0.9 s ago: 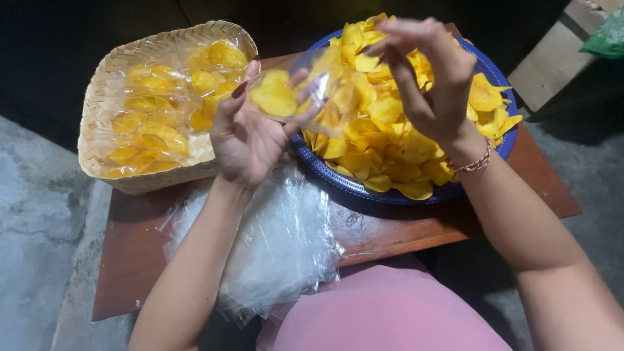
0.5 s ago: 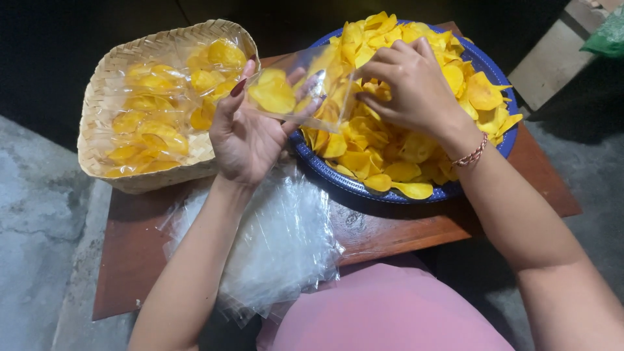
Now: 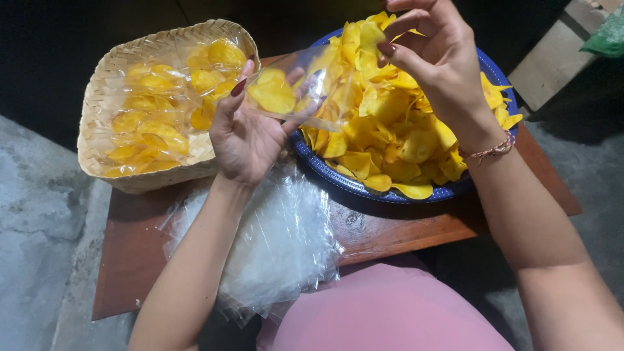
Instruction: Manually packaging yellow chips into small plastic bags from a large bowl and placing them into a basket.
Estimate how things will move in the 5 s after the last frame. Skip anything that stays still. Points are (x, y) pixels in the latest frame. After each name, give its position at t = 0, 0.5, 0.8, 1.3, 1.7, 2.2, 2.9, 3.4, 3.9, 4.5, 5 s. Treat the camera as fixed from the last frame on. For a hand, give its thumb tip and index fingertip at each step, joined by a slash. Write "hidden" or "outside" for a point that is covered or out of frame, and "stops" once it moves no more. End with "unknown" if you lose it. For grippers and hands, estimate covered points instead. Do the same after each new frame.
small clear plastic bag with chips: (296, 89) (308, 102) (306, 104) (302, 104) (300, 104) (293, 97) (292, 94) (301, 98) stops
yellow chip: (371, 43) (320, 82) (307, 86) (287, 93) hidden hidden hidden hidden hidden hidden hidden
yellow chip: hidden hidden hidden hidden hidden (371, 70) (367, 54) (323, 87) (299, 90) (288, 86) hidden
left hand: (240, 94)/(253, 64) (257, 101)/(270, 61) (259, 102)/(271, 62) (269, 115)/(282, 64) (268, 120)/(274, 66) (254, 107)/(250, 57) (253, 107)/(244, 60) (264, 114)/(264, 60) (263, 114)/(267, 61) (269, 119)/(273, 59) (260, 112)/(277, 64)
right hand: (386, 48)/(391, 13) (339, 108)/(325, 93) (333, 105)/(318, 94) (329, 123)/(310, 113) (319, 141)/(300, 109) (368, 80)/(365, 66) (384, 40)/(376, 39) (337, 98)/(335, 85) (329, 122)/(317, 108) (324, 140)/(308, 110) (326, 141)/(312, 117)

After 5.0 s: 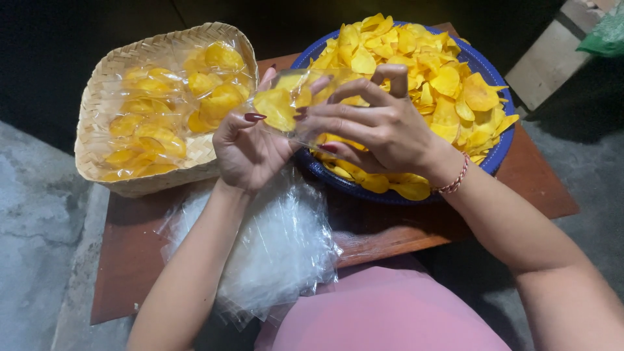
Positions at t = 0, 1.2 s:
small clear plastic bag with chips: (294, 105) (278, 93)
left hand: (257, 116)/(273, 68) (243, 110)/(251, 89)
right hand: (323, 144)/(309, 120) (413, 45)/(401, 20)

